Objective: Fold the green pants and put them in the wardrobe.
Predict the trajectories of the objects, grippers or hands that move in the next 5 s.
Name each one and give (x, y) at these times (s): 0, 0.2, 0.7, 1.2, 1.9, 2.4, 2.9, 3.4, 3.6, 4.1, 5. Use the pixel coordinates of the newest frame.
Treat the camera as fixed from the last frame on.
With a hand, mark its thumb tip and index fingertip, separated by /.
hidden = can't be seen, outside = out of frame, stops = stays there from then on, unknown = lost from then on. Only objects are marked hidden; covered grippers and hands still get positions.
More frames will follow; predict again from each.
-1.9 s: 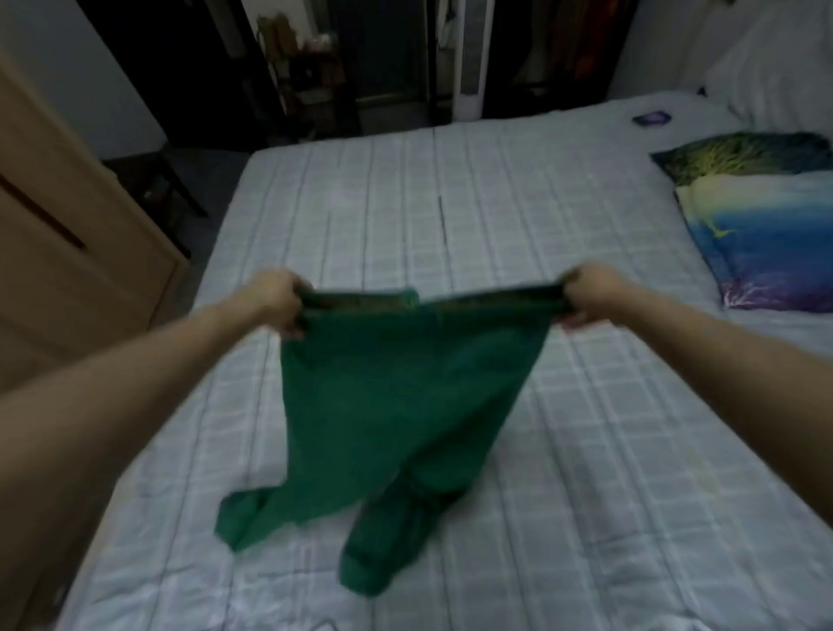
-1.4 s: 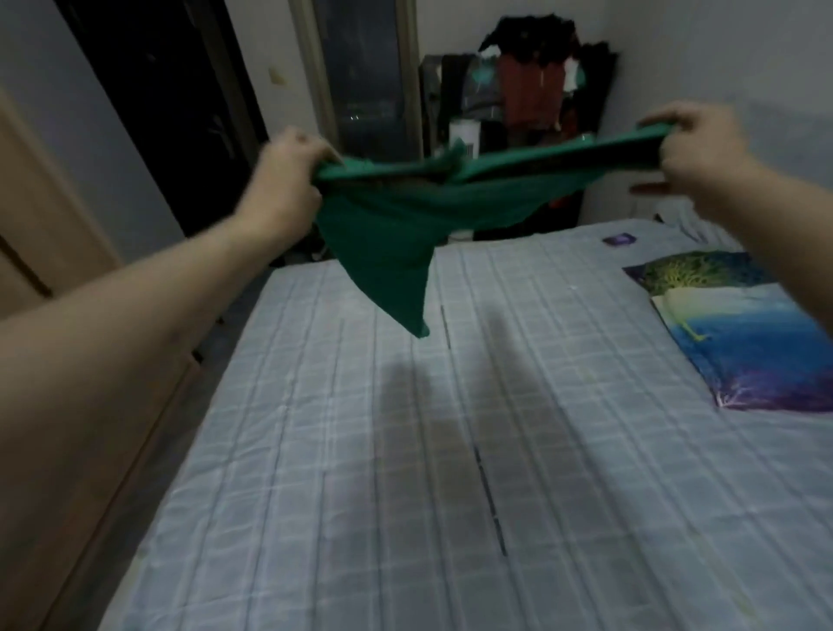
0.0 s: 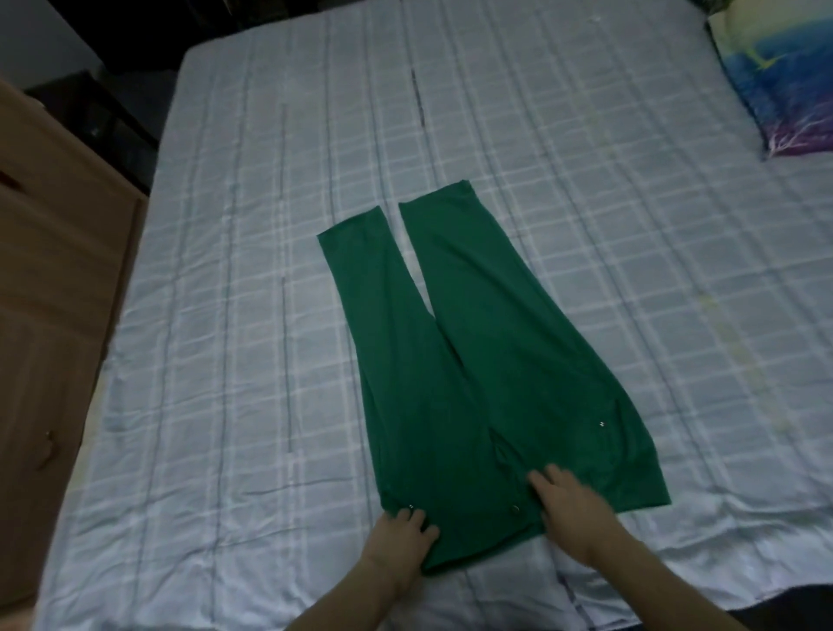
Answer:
green pants: (482, 384) (475, 387) (468, 387) (477, 373) (541, 362) (522, 332) (495, 327) (495, 298) (491, 298) (480, 316) (514, 340)
left hand: (410, 548)/(427, 521) (414, 535)/(425, 524) (358, 407)/(361, 406) (384, 327)/(380, 322) (542, 284)/(530, 276) (440, 269)/(431, 252) (406, 222)/(404, 233) (447, 197)/(430, 204) (437, 195)/(435, 201) (413, 213)/(404, 202) (479, 355)/(486, 334)
right hand: (554, 514)/(531, 476) (519, 530)/(520, 496) (412, 547)/(450, 512) (479, 503)/(477, 491) (658, 490)/(657, 435) (599, 386)/(589, 378) (468, 282)/(454, 264) (458, 253)/(456, 212) (445, 265)/(448, 221) (472, 268)/(474, 241) (600, 456)/(581, 405)

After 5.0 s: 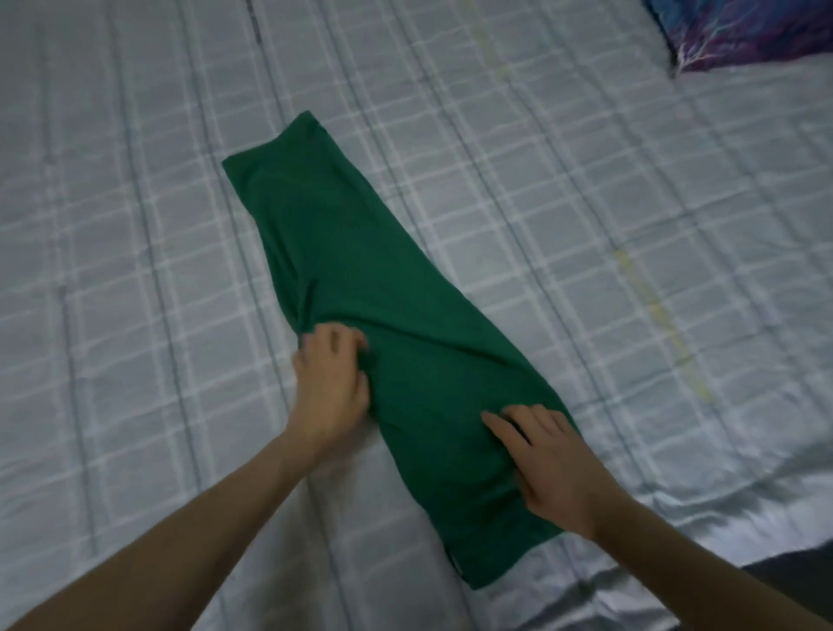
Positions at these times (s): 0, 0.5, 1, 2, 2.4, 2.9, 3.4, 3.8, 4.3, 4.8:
green pants: (397, 345) (409, 346) (406, 406) (359, 323) (356, 309) (350, 312) (255, 82) (346, 343) (372, 402) (365, 390)
left hand: (352, 372)/(358, 342) (453, 553)/(482, 503) (462, 577)/(475, 569) (262, 257)/(264, 238) (299, 226)/(281, 200) (290, 250)/(292, 235) (208, 12)/outside (328, 443)/(337, 388) (345, 509)/(356, 472) (332, 516)/(355, 473)
right hand: (517, 483)/(490, 419) (563, 529)/(521, 451) (564, 546)/(559, 536) (343, 198)/(343, 190) (324, 199)/(323, 189) (331, 230)/(328, 209) (329, 29)/outside (447, 472)/(419, 431) (446, 514)/(423, 488) (435, 489)/(423, 466)

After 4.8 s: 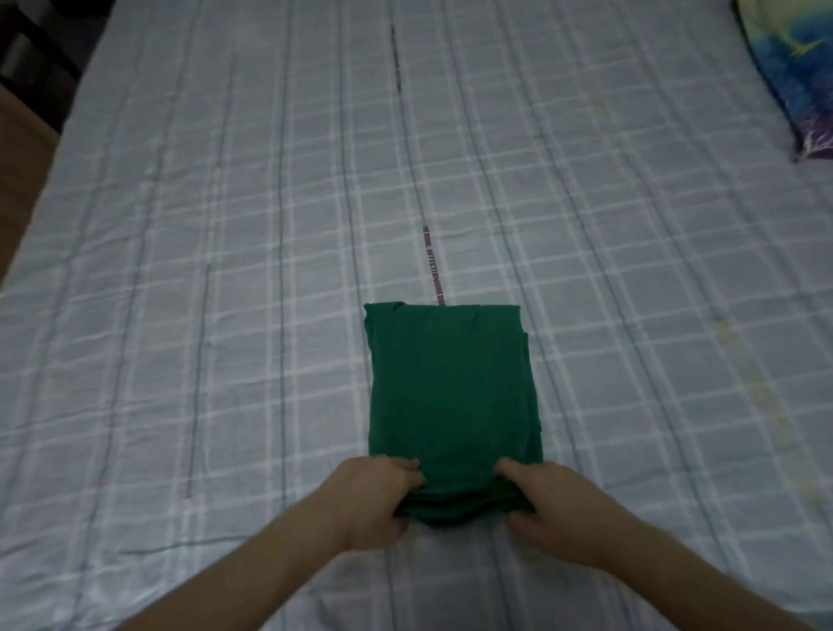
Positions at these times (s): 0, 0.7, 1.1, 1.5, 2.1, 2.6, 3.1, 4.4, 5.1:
green pants: (452, 403) (450, 345) (440, 351) (446, 356) (443, 379) hidden hidden hidden hidden
left hand: (405, 514)/(428, 480) (403, 290)/(406, 286) (426, 317)/(434, 290) (431, 329)/(433, 310) (414, 383)/(415, 353) (192, 400)/(258, 286) unknown
right hand: (508, 513)/(497, 488) (488, 315)/(495, 303) (452, 319)/(462, 296) (460, 330)/(456, 298) (467, 381)/(466, 350) (443, 412)/(525, 290) unknown

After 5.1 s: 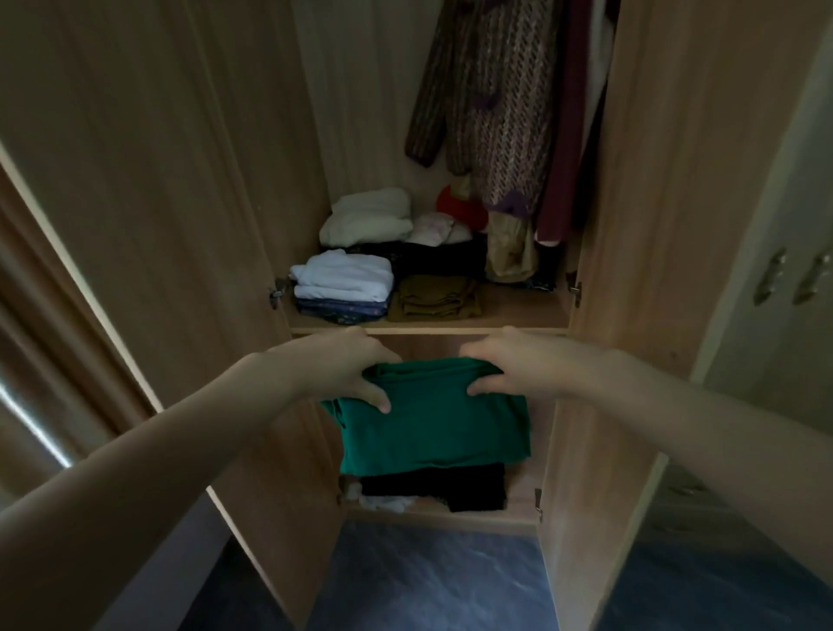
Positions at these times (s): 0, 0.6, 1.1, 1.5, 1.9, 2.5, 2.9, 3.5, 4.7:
green pants: (433, 419) (404, 300) (427, 257) (438, 279) (436, 284) (434, 295) (434, 295) (433, 288) (433, 288)
left hand: (399, 406)/(401, 387) (371, 288)/(386, 279) (404, 249)/(411, 246) (403, 290)/(422, 274) (423, 258)/(429, 262) (425, 284)/(425, 272) (430, 285)/(424, 272) (422, 299)/(419, 283) (220, 384)/(192, 345)
right hand: (464, 393)/(466, 382) (421, 279)/(424, 276) (443, 238)/(443, 233) (459, 285)/(451, 273) (442, 257)/(440, 255) (439, 278)/(452, 268) (440, 280)/(456, 268) (439, 299)/(454, 283) (281, 375)/(295, 346)

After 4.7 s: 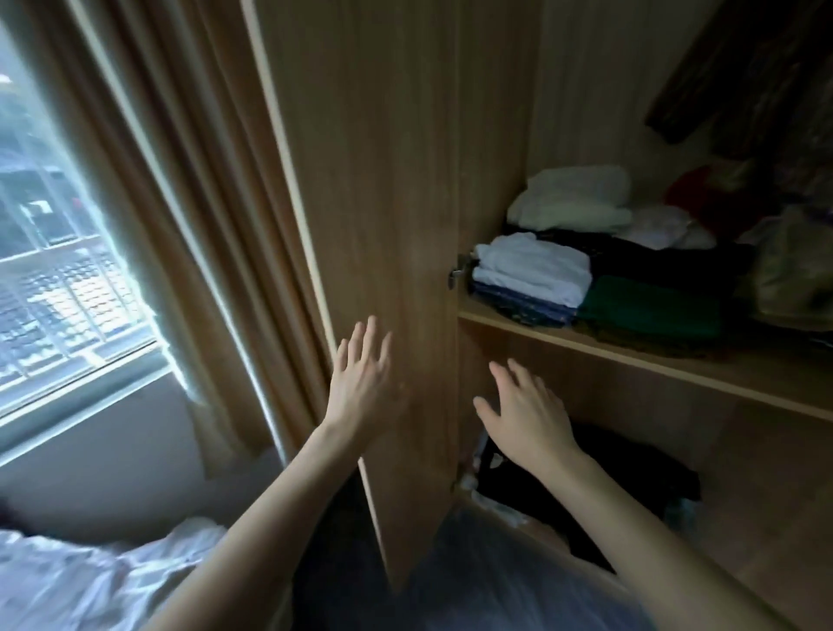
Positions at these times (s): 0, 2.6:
wooden wardrobe door: (381, 267) (533, 208)
left hand: (407, 379)/(387, 327) (589, 290)/(626, 249)
right hand: (476, 393)/(493, 357) (759, 345)/(763, 246)

